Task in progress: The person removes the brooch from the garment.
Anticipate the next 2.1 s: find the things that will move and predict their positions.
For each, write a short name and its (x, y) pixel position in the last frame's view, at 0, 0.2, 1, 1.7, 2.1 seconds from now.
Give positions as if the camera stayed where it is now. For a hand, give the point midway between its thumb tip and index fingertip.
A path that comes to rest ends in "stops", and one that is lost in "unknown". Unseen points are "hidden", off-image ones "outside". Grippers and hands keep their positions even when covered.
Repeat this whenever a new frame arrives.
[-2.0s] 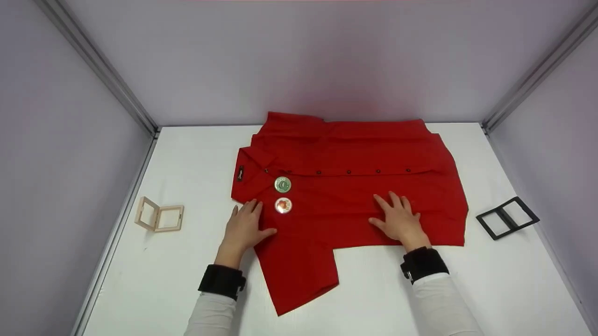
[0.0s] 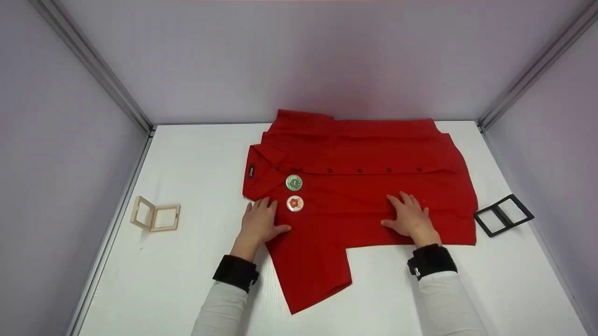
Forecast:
left hand: (282, 214) (285, 208) (298, 205) (299, 198) (298, 198)
right hand: (384, 209) (359, 209) (311, 207) stops

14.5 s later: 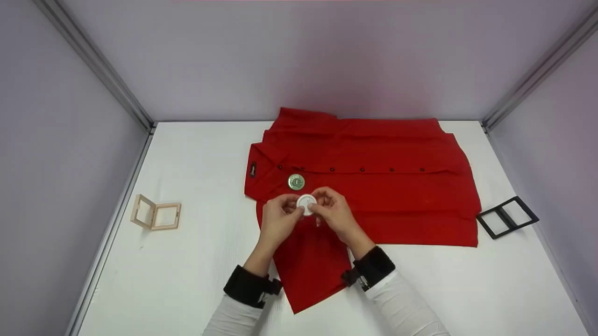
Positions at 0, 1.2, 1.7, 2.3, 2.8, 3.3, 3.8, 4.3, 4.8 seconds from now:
white brooch with orange flower: (306, 204) (305, 207) (305, 207) (306, 205) (302, 208) (304, 216) (289, 212) (238, 197) (197, 200)
left hand: (301, 203) (300, 206) (301, 206) (300, 203) (297, 202) (299, 213) (283, 209) (231, 196) (189, 202)
right hand: (308, 201) (307, 203) (307, 204) (307, 202) (306, 210) (306, 218) (309, 217) (333, 211) (344, 211)

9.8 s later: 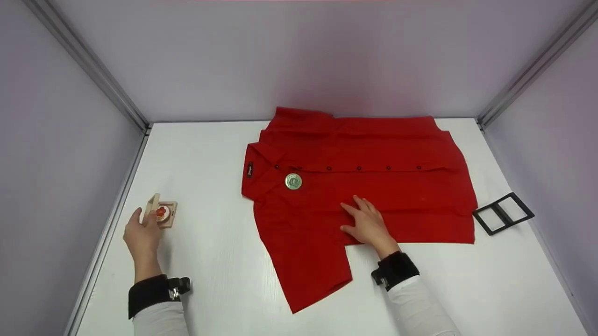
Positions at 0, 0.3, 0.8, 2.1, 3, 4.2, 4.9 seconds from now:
left hand: (141, 210) (149, 210) (154, 214) (162, 210) (162, 207) (265, 211) (256, 210)

